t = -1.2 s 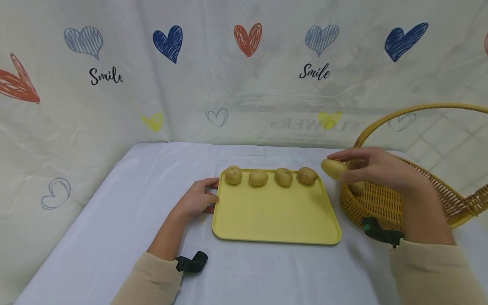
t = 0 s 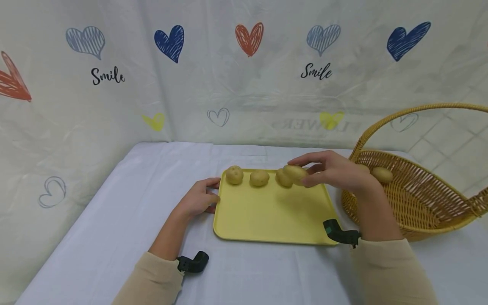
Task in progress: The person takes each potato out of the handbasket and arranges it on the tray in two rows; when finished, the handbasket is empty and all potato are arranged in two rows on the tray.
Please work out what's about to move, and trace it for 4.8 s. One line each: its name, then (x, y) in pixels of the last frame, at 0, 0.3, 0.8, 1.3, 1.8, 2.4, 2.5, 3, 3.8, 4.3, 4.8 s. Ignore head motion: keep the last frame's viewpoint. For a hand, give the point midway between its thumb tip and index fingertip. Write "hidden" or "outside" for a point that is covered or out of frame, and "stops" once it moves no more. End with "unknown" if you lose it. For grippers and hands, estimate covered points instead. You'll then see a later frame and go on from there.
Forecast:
oval potato: (296, 175) (287, 177) (273, 183) (253, 197) (242, 208) (239, 213) stops
right hand: (302, 175) (293, 178) (277, 184) (259, 198) (247, 207) (246, 213) (247, 214) (244, 215) (264, 197) (281, 184) (305, 172)

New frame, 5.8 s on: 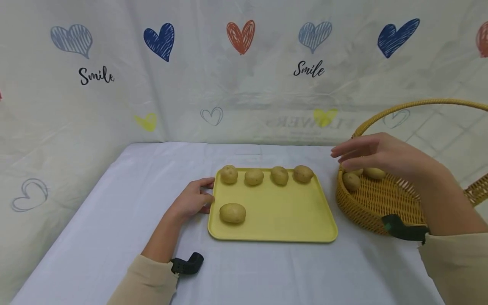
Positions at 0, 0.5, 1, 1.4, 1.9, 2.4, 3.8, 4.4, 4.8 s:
right hand: (345, 160) (357, 157) (368, 160) (369, 161) (368, 164) (364, 171) (359, 188) stops

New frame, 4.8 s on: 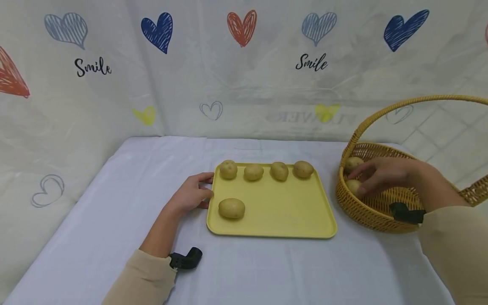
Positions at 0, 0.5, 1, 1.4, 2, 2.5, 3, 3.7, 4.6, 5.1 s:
round potato: (354, 187) (355, 186) (356, 182) (357, 177) (350, 173) (339, 173) (326, 172) (301, 175) (271, 187) (263, 202)
right hand: (361, 187) (364, 184) (366, 179) (367, 176) (359, 171) (348, 172) (335, 171) (309, 174) (280, 185) (270, 199)

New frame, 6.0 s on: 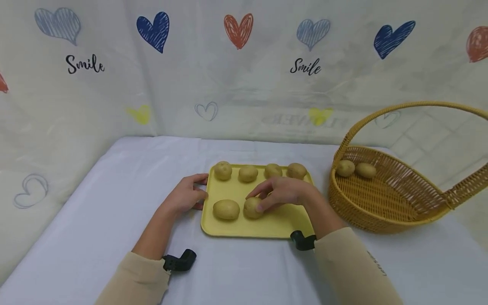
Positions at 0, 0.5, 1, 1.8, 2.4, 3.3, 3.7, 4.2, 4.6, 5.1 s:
right hand: (260, 206) (260, 207) (261, 205) (270, 186) (281, 180) (302, 169) (317, 164) (335, 158) (347, 156) (356, 155)

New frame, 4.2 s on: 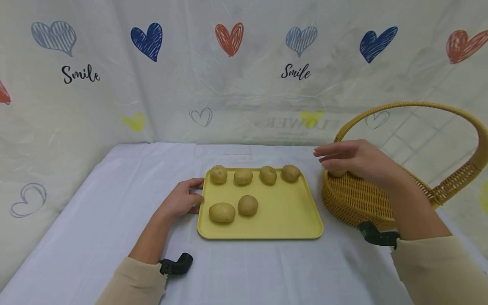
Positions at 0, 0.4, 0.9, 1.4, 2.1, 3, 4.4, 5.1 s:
oval potato: (357, 175) (357, 175) (357, 175) (357, 175) (357, 175) hidden (355, 169) (352, 159)
right hand: (326, 158) (337, 156) (346, 155) (355, 153) (366, 153) unknown

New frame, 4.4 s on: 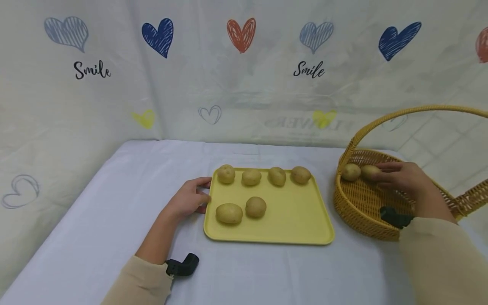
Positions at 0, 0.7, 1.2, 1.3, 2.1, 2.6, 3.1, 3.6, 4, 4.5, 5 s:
oval potato: (371, 173) (369, 162) (373, 154) (373, 153) (378, 158) (377, 164) (368, 165) (353, 169) (335, 170) (317, 177) (299, 186)
right hand: (384, 170) (378, 159) (381, 149) (380, 148) (386, 154) (389, 161) (378, 164) (364, 166) (346, 169) (328, 176) (309, 186)

